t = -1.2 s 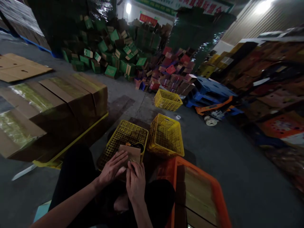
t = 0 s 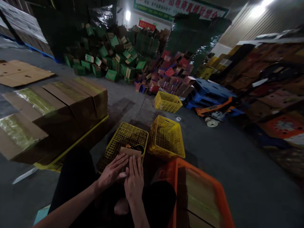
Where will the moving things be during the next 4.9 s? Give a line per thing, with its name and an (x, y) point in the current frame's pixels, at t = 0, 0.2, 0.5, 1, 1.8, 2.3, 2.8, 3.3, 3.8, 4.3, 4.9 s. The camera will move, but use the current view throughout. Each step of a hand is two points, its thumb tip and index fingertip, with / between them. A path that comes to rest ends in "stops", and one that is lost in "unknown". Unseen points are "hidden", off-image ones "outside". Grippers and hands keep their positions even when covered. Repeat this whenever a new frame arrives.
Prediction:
small brown cardboard box: (129, 162) (129, 162) (129, 163) (130, 166) (137, 173) (122, 172) stops
left hand: (126, 174)/(129, 159) (125, 174)/(128, 159) (123, 174)/(126, 160) (123, 182)/(124, 163) (116, 159)/(121, 163) (110, 169)/(106, 157) (113, 171)/(112, 159) (110, 171)/(115, 162) (111, 171)/(115, 161) (122, 174)/(125, 164) (125, 179)/(131, 170)
right hand: (128, 169)/(130, 158) (128, 168)/(133, 157) (129, 169)/(134, 157) (138, 168)/(142, 157) (159, 180)/(160, 170) (139, 176)/(140, 170) (128, 173)/(135, 165) (114, 171)/(117, 161) (127, 178)/(130, 168) (131, 180)/(134, 169) (131, 180)/(134, 170)

